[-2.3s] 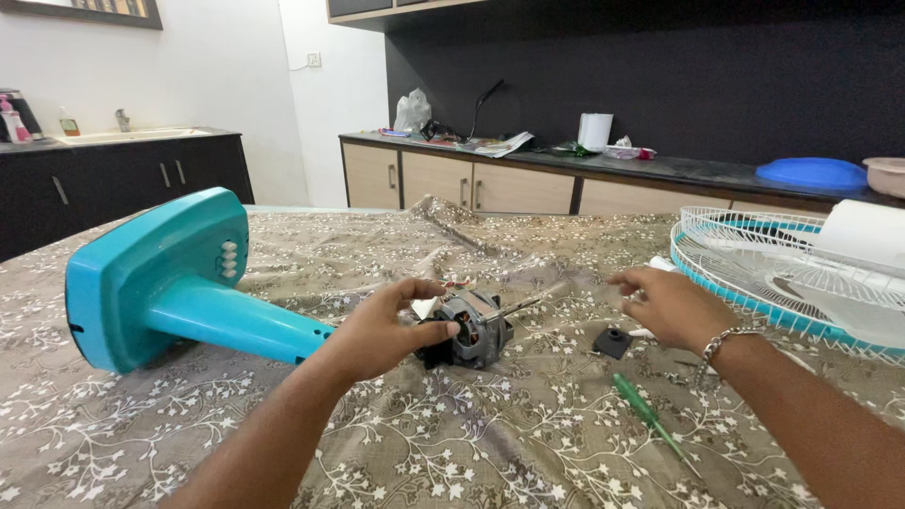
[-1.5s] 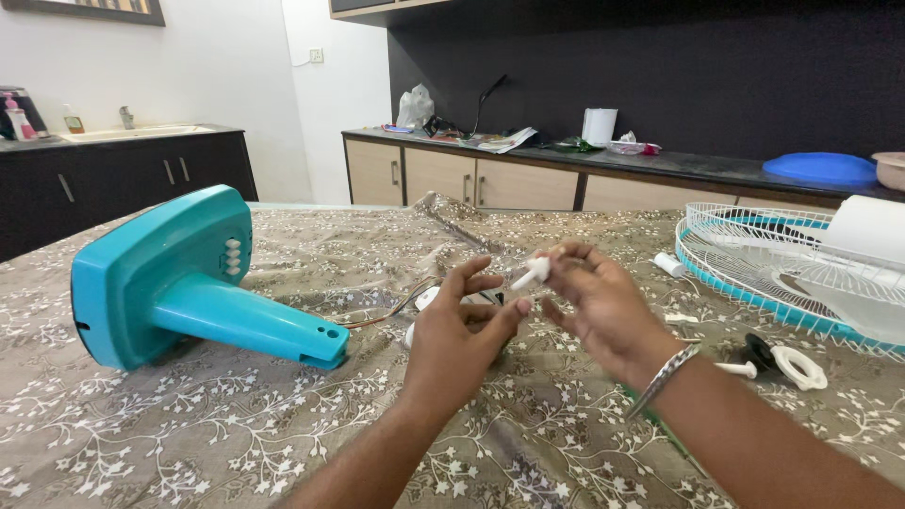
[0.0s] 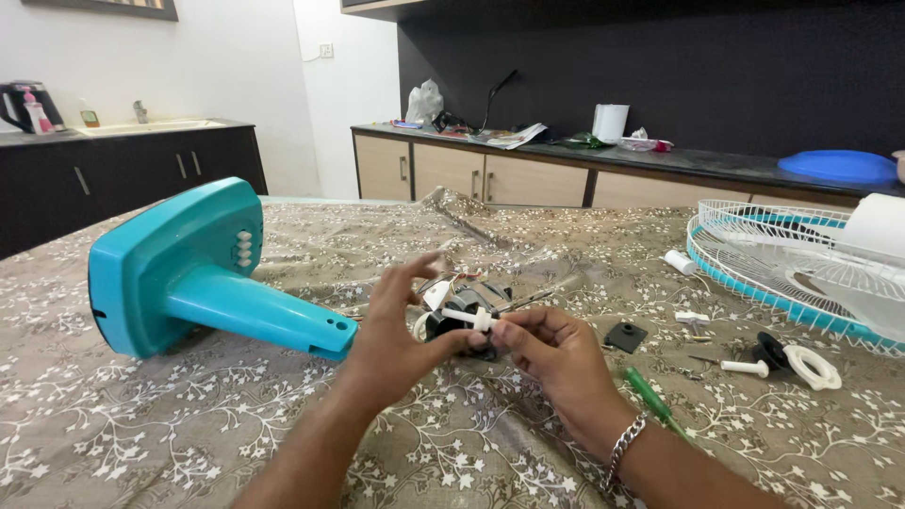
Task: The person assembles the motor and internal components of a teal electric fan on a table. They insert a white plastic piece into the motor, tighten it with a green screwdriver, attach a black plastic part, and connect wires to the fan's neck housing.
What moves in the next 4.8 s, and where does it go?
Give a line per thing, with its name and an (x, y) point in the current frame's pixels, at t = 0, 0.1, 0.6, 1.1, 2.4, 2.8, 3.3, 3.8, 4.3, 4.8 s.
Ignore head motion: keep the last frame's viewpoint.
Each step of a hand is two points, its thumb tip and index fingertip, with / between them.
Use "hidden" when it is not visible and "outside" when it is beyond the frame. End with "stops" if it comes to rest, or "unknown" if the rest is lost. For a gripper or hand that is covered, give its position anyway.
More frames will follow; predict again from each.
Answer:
grey metal fan motor: (475, 305) (475, 305) (474, 311) (476, 311) (446, 307) (448, 321) (456, 318) (458, 320) (455, 308) (455, 308)
white plastic gear shaft: (472, 318) (470, 325) (463, 333) (456, 334) (432, 329) stops
black plastic cover plate: (625, 336) (625, 336) (625, 336) (625, 336) (625, 336) (625, 336) (617, 335) (630, 327) (560, 261) (443, 325)
left hand: (466, 342)/(436, 255) (447, 335)/(403, 262) (426, 359)/(430, 314) (434, 358)/(435, 318) (429, 351)/(419, 314) (447, 350)/(430, 304) (451, 338)/(433, 309) (444, 344)/(416, 276) (380, 279)/(393, 284) (436, 345)/(436, 323)
right hand: (507, 327)/(500, 327) (499, 341)/(498, 337) (475, 354)/(476, 343) (467, 355)/(470, 348) (434, 339)/(445, 337) (474, 303)/(491, 321) (617, 343)/(625, 313) (629, 350)/(632, 317) (566, 277)/(575, 295) (458, 336)/(444, 312)

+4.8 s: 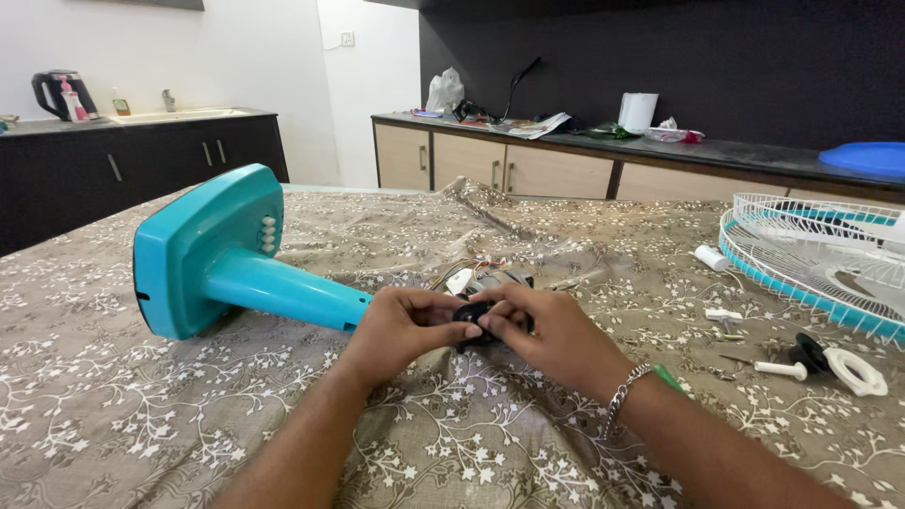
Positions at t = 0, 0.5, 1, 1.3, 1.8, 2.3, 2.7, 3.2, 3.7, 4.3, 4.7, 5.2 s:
grey metal fan motor: (495, 290) (495, 290) (490, 298) (488, 299) (504, 305) (506, 306) (507, 307) (505, 305) (478, 263) (470, 256) (489, 263) (491, 266)
black plastic cover plate: (475, 314) (482, 324) (473, 322) (470, 317) (471, 312) (475, 307) (473, 312) (470, 308) (445, 278) (448, 284) (466, 290) (469, 293)
small metal screw: hidden hidden hidden hidden hidden hidden hidden (629, 323) (509, 287) (486, 313) stops
left hand: (466, 334)/(465, 313) (463, 338)/(465, 320) (464, 333)/(455, 310) (469, 334)/(464, 272) (475, 327)/(469, 292) (481, 322)/(464, 290) (484, 334)/(460, 295) (478, 323)/(458, 292) (456, 278)/(436, 277) (457, 280)/(440, 285) (478, 289)/(457, 293) (482, 291)/(457, 295)
right hand: (489, 326)/(475, 302) (489, 331)/(482, 299) (498, 334)/(504, 308) (494, 329)/(515, 296) (565, 287)/(577, 285) (637, 353)/(644, 353) (622, 349)/(623, 342) (631, 331)/(637, 335) (524, 295)/(516, 285) (495, 323)/(490, 313) (500, 318)/(499, 309) (495, 332)/(494, 316)

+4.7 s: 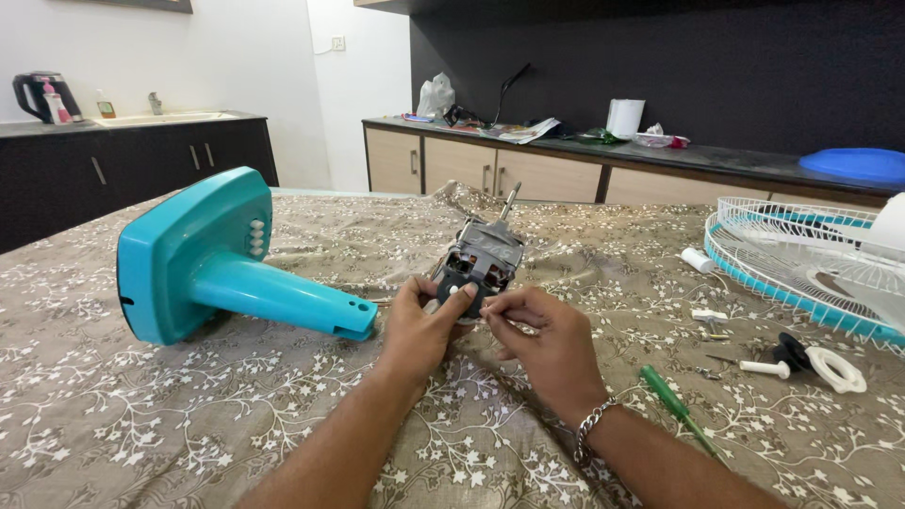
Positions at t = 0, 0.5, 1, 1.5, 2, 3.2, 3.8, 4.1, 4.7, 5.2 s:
green screwdriver: (674, 406) (674, 406) (674, 406) (674, 406) (674, 406) (674, 406) (674, 406) (674, 406) (681, 408) (521, 244)
left hand: (469, 289)/(448, 293) (473, 291)/(448, 295) (471, 290)/(446, 293) (471, 291)/(449, 296) (464, 283)/(442, 288) (471, 282)/(449, 248) (468, 278)/(447, 244) (465, 278)/(446, 245) (460, 283)/(434, 247) (462, 280)/(433, 248)
right hand: (492, 318)/(490, 309) (487, 332)/(486, 316) (477, 335)/(485, 314) (481, 334)/(496, 302) (480, 324)/(496, 300) (475, 322)/(489, 303) (477, 316)/(490, 305) (481, 314)/(509, 308) (652, 404)/(673, 407) (536, 229)/(531, 233)

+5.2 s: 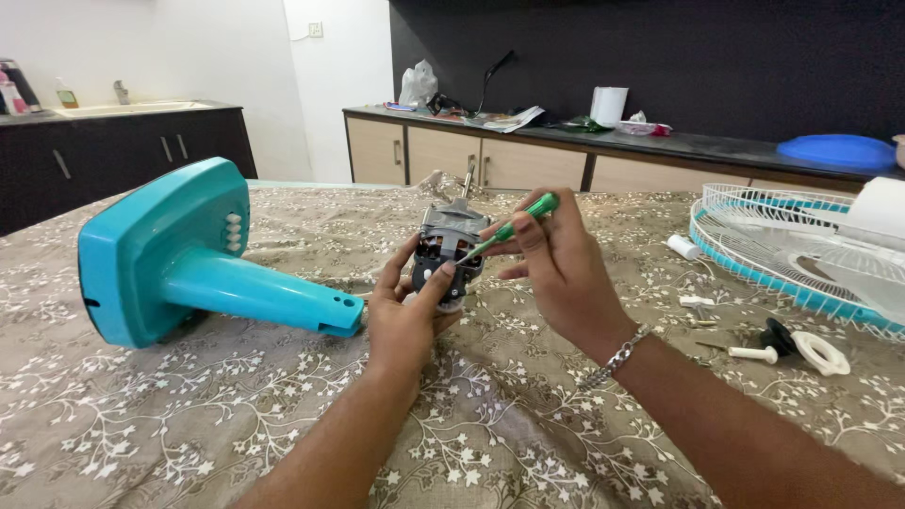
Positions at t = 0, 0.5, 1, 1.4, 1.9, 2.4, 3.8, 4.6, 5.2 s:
green screwdriver: (506, 230) (493, 250) (470, 253) (463, 252) (462, 262) (453, 278) (472, 266) (477, 264) (470, 269)
right hand: (522, 215)/(516, 220) (491, 247)/(507, 242) (462, 269)/(464, 198) (463, 257)/(442, 201) (466, 258)/(450, 210) (466, 260)/(447, 221) (467, 272)/(466, 227) (479, 274)/(472, 219) (463, 280)/(444, 227)

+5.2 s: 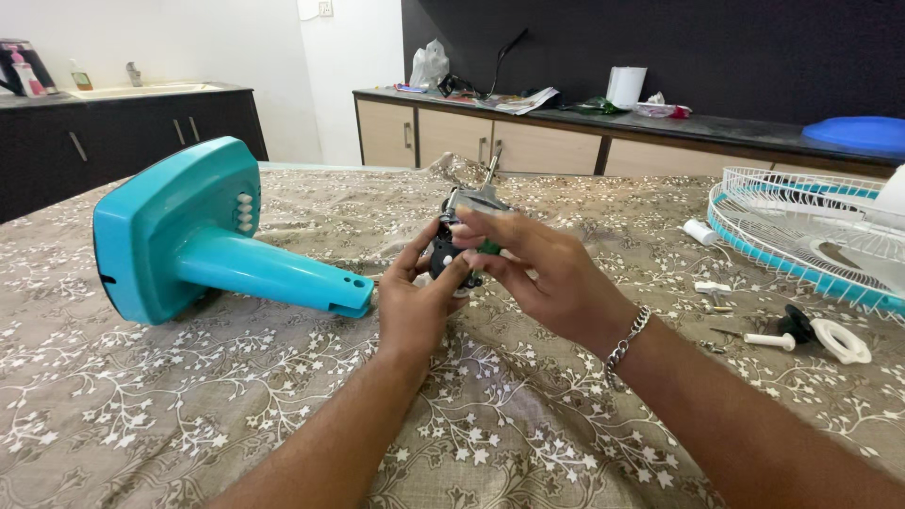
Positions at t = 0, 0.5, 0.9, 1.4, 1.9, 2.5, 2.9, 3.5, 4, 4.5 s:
grey metal fan motor: (461, 223) (467, 224) (464, 228) (463, 227) (473, 232) (478, 242) (478, 243) (521, 290) stops
black plastic cover plate: (445, 257) (446, 256) (446, 257) (443, 256) (453, 265) (457, 267) (448, 270) (494, 298) stops
green screwdriver: (488, 249) (489, 258) (490, 254) (490, 259) (481, 252) (536, 231) (613, 303) (627, 307) (624, 322) (624, 322)
left hand: (466, 259)/(439, 219) (464, 256)/(437, 218) (462, 256)/(435, 219) (463, 256)/(436, 218) (476, 269)/(451, 223) (476, 266)/(450, 222) (469, 268)/(444, 223) (507, 319)/(506, 269) (485, 324)/(478, 276) (489, 322)/(482, 274)
right hand: (478, 263)/(460, 208) (468, 282)/(481, 238) (478, 271)/(479, 219) (487, 279)/(488, 232) (475, 276)/(484, 209) (524, 233)/(573, 173) (591, 300)/(586, 291) (604, 317)/(599, 306) (628, 279)/(629, 279) (738, 311)/(735, 301)

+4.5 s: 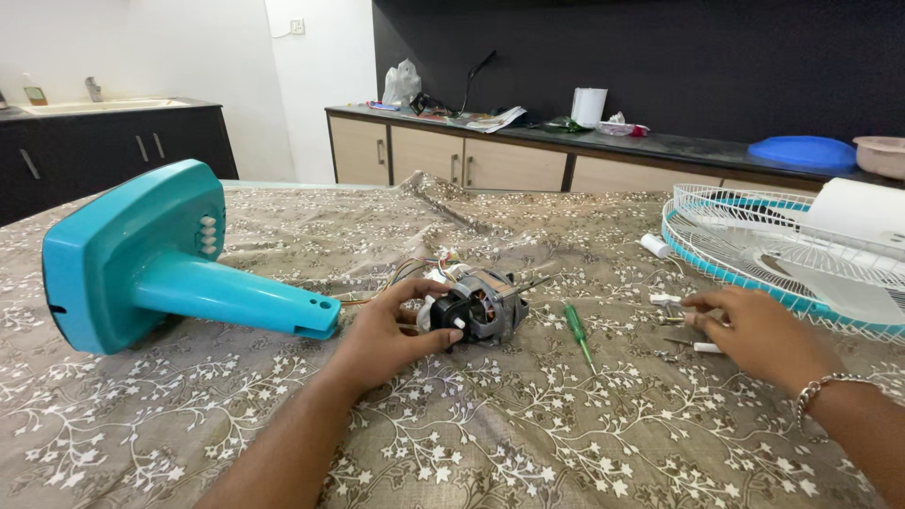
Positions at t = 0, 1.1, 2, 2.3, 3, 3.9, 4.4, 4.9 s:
grey metal fan motor: (479, 307) (479, 311) (475, 310) (475, 310) (475, 310) (496, 320) (492, 313) (491, 309)
black plastic cover plate: (452, 318) (448, 322) (449, 325) (449, 325) (449, 325) (496, 340) (488, 330) (490, 325)
left hand: (453, 341)/(446, 294) (446, 342)/(444, 291) (418, 299)/(427, 278) (425, 306)/(426, 282) (416, 311)/(425, 282) (441, 382)/(481, 290) (469, 363)/(485, 283) (469, 359)/(469, 299)
right hand: (689, 323)/(687, 313) (658, 315)/(659, 303) (530, 80)/(511, 100) (472, 43)/(475, 76) (471, 119)/(483, 142) (645, 298)/(647, 297) (664, 347)/(671, 346) (664, 367)/(680, 361)

